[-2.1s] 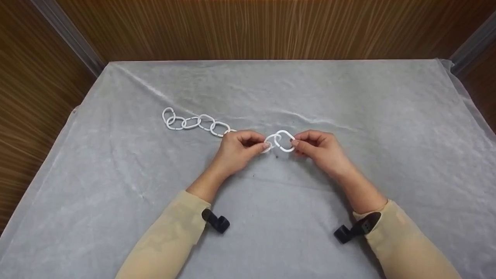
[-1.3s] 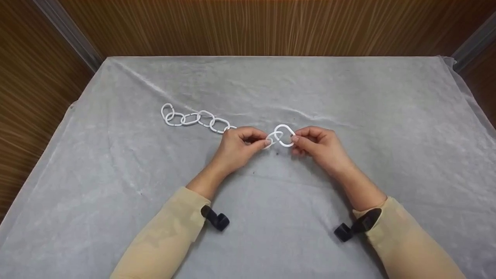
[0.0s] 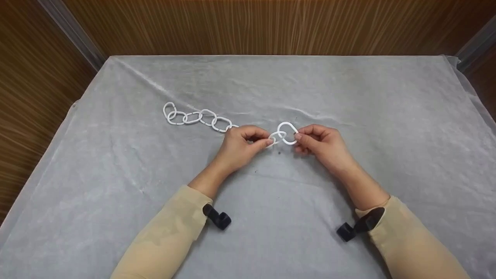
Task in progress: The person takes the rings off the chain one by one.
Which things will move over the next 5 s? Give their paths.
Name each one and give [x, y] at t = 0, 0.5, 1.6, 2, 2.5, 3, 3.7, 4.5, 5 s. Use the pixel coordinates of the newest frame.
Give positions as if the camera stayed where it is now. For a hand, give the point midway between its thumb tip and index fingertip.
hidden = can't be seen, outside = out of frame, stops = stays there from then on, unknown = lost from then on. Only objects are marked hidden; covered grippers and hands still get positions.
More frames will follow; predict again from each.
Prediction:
white oval plastic ring: [288, 133] [288, 134] [289, 134] [290, 134] [291, 132] [294, 129] [312, 114] [329, 105] [327, 106]
right hand: [299, 135] [299, 135] [300, 135] [301, 135] [302, 133] [304, 130] [325, 112] [341, 101] [340, 103]

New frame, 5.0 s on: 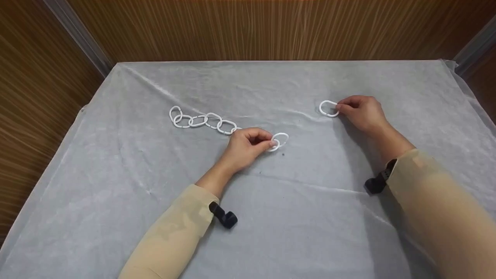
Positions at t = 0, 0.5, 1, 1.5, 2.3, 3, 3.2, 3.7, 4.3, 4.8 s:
right hand: [341, 106] [340, 107] [343, 105] [333, 102] [304, 126] [295, 135] [293, 137] [292, 140] [292, 142] [298, 135]

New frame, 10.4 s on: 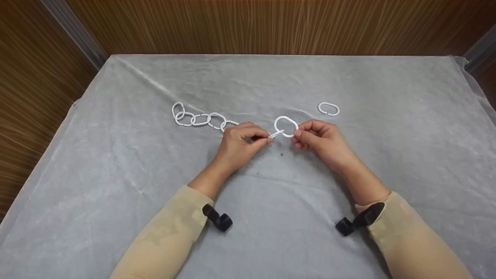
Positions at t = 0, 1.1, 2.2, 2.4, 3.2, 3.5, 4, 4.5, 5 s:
white oval plastic ring: [286, 127] [287, 127] [287, 126] [287, 126] [290, 122] [292, 121] [305, 110] [340, 93] [355, 93]
right hand: [299, 133] [299, 132] [300, 132] [300, 132] [303, 128] [304, 127] [318, 116] [351, 99] [366, 98]

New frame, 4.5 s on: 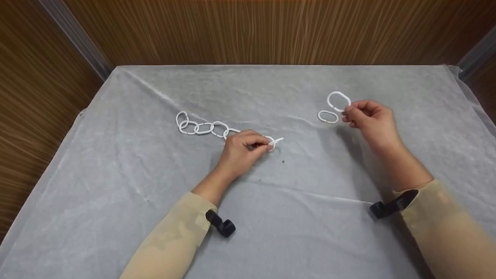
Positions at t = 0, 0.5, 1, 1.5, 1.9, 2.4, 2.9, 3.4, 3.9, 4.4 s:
white oval plastic ring: [339, 102] [353, 102] [351, 106] [349, 109] stops
right hand: [349, 107] [364, 106] [362, 109] [360, 111] [359, 111] [360, 111] [363, 109] [343, 107] [317, 116] [300, 131]

